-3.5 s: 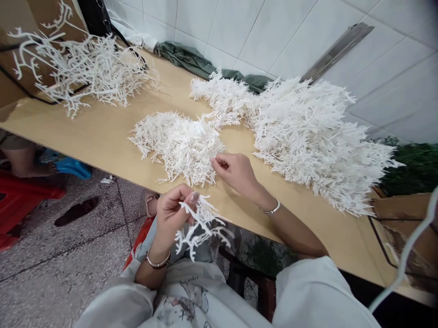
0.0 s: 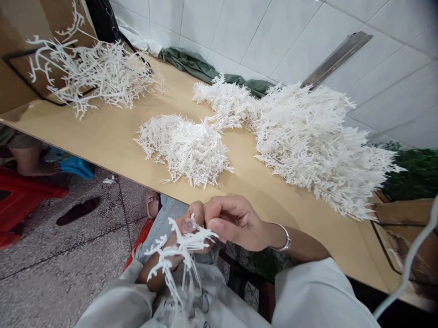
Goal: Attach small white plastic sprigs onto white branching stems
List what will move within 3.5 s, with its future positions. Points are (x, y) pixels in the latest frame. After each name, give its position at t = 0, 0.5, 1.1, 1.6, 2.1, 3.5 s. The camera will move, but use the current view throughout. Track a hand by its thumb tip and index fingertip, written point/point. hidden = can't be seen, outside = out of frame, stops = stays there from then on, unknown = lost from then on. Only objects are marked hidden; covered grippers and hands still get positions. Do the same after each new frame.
white branching plastic stem: (179, 252) (205, 251) (193, 228) (190, 267) hidden (159, 230)
left hand: (195, 225)/(194, 226) (198, 212)/(190, 230) (192, 211)/(196, 215) (211, 245)/(198, 252) unknown
right hand: (212, 228)/(215, 233) (216, 219)/(219, 226) (214, 228)/(220, 225) (214, 255)/(214, 251) (214, 225)/(214, 230) (208, 164)/(201, 160)

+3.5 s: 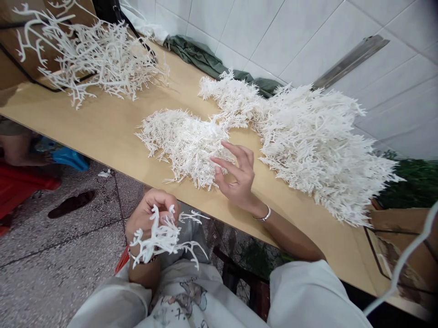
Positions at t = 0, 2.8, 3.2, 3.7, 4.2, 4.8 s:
white branching plastic stem: (166, 237) (186, 242) (192, 216) (198, 220) (194, 228) (191, 228)
left hand: (171, 213)/(171, 221) (183, 216)/(178, 237) (200, 186)/(190, 212) (201, 197)/(194, 215) (199, 211)/(194, 229) (196, 211)/(196, 233)
right hand: (217, 166)/(209, 161) (215, 164)/(207, 153) (211, 166)/(207, 164) (211, 213)/(211, 209) (211, 230)/(215, 217) (205, 217)/(211, 220)

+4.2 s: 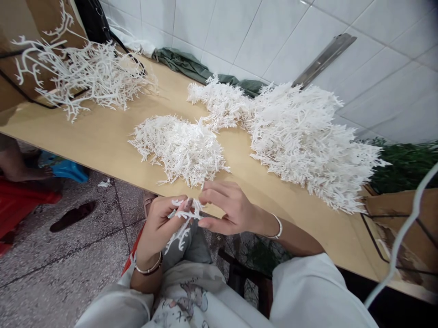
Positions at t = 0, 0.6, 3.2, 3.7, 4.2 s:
white branching plastic stem: (183, 221) (181, 222) (193, 252) (177, 262) hidden
small white plastic sprig: hidden hidden (205, 225) (209, 228) (216, 171)
right hand: (197, 221)/(202, 210) (193, 211)/(199, 213) (208, 217)/(227, 232) (213, 213)/(229, 230) (220, 169)/(224, 188)

